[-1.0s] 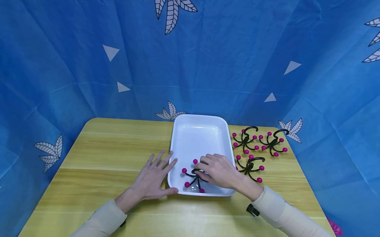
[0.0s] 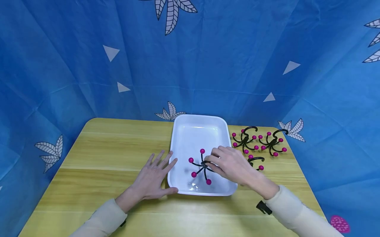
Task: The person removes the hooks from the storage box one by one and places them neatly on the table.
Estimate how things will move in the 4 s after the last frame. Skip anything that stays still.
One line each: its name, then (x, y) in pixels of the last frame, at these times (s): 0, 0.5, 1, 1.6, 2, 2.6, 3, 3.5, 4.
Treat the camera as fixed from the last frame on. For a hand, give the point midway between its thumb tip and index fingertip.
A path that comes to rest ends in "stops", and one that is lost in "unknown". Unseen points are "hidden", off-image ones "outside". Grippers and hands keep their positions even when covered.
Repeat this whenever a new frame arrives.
black multi-prong hook with pink ball tips: (204, 166) (215, 161) (231, 156) (250, 153) (261, 151) (278, 154) (283, 156) (283, 162) (281, 167)
right hand: (208, 163) (219, 157) (237, 152) (258, 149) (269, 147) (289, 148) (294, 152) (290, 155) (287, 160)

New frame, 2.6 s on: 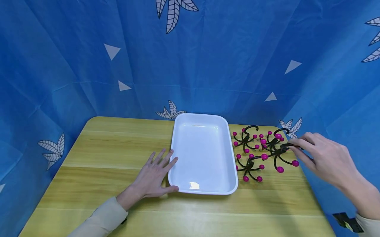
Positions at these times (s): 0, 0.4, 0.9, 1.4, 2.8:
black multi-prong hook with pink ball tips: (278, 153) (284, 155) (284, 161) (282, 166) (279, 168)
right hand: (289, 148) (295, 151) (291, 154) (287, 159) (287, 159)

